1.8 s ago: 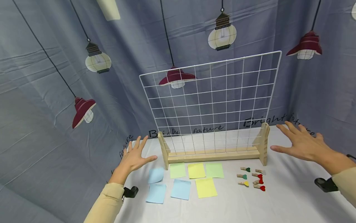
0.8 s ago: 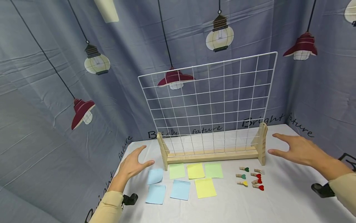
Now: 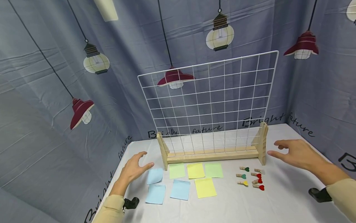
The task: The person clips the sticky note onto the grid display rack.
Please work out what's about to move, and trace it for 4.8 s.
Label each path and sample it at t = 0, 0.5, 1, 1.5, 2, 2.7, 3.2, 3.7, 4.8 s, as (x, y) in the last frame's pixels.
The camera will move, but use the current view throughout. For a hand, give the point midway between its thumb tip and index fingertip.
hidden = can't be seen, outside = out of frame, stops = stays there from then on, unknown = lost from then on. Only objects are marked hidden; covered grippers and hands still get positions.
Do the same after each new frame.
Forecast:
left hand: (154, 158) (155, 161) (155, 163) (155, 167) (156, 170) (157, 172) (156, 175) (155, 174) (154, 173)
right hand: (277, 150) (277, 152) (276, 154) (275, 156) (274, 157) (271, 162) (268, 166) (267, 168) (266, 168)

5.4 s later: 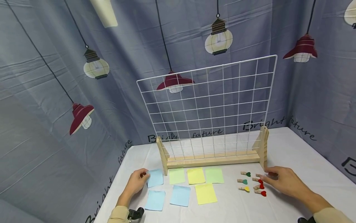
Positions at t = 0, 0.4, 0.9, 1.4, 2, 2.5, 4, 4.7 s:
light blue sticky note: (155, 178) (156, 176) (156, 175) (157, 173) (159, 171) (159, 171) (161, 168) (162, 164)
left hand: (154, 175) (153, 174) (153, 172) (156, 170) (157, 168) (157, 168) (160, 165) (160, 160)

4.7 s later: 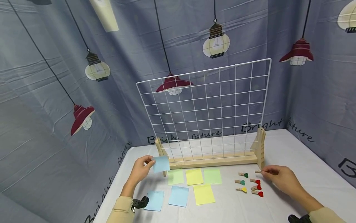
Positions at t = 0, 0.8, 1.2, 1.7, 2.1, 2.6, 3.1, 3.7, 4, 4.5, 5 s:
light blue sticky note: (161, 164) (163, 161) (164, 159) (166, 156) (167, 154) (170, 150) (171, 149) (173, 147) (174, 145) (174, 142) (177, 140)
wooden clip with gray heart: (259, 172) (258, 166) (253, 162) (250, 158) (245, 154) (238, 149) (234, 146) (227, 141) (224, 139) (218, 136) (212, 133)
left hand: (159, 161) (161, 158) (162, 155) (164, 152) (165, 150) (168, 147) (169, 145) (171, 142) (171, 141) (172, 138) (175, 136)
right hand: (267, 173) (264, 165) (260, 160) (255, 156) (251, 152) (244, 146) (240, 144) (233, 138) (231, 137) (225, 133) (219, 130)

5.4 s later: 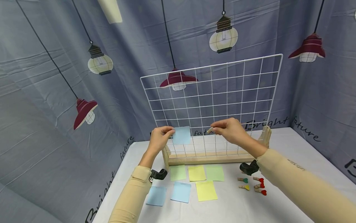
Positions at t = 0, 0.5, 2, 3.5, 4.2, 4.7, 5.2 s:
light blue sticky note: (182, 136) (183, 133) (184, 129) stops
wooden clip with gray heart: (210, 131) (201, 130) (189, 119) (184, 118) stops
left hand: (179, 130) (179, 128) (181, 123) (181, 122) (181, 122) (180, 123) (177, 126)
right hand: (217, 128) (209, 127) (194, 117) (188, 117) (187, 117) (187, 115) (196, 120)

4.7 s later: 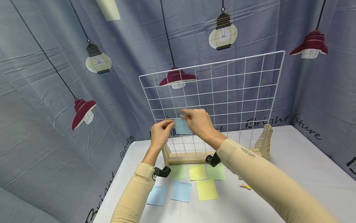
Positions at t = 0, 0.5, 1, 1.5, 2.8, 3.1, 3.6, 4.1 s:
left hand: (179, 122) (177, 126) (176, 129) (176, 136) (170, 152) (170, 154) (168, 160) (167, 166)
right hand: (186, 114) (196, 119) (206, 124) (223, 130) (252, 146) (256, 149) (262, 153) (264, 159)

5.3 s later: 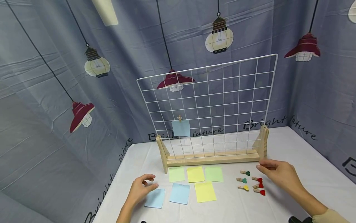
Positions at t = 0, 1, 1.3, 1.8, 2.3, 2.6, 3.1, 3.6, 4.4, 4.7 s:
light blue sticky note: (155, 198) (155, 198) (155, 198) (156, 198) (155, 196) (155, 195) (155, 194) (153, 192) (153, 186) (153, 184)
left hand: (161, 181) (161, 191) (160, 192) (159, 190) (159, 187) (158, 187) (158, 185) (156, 182) (156, 177) (156, 175)
right hand: (263, 164) (264, 168) (263, 168) (263, 169) (263, 168) (262, 168) (261, 168) (262, 169) (265, 173) (264, 174)

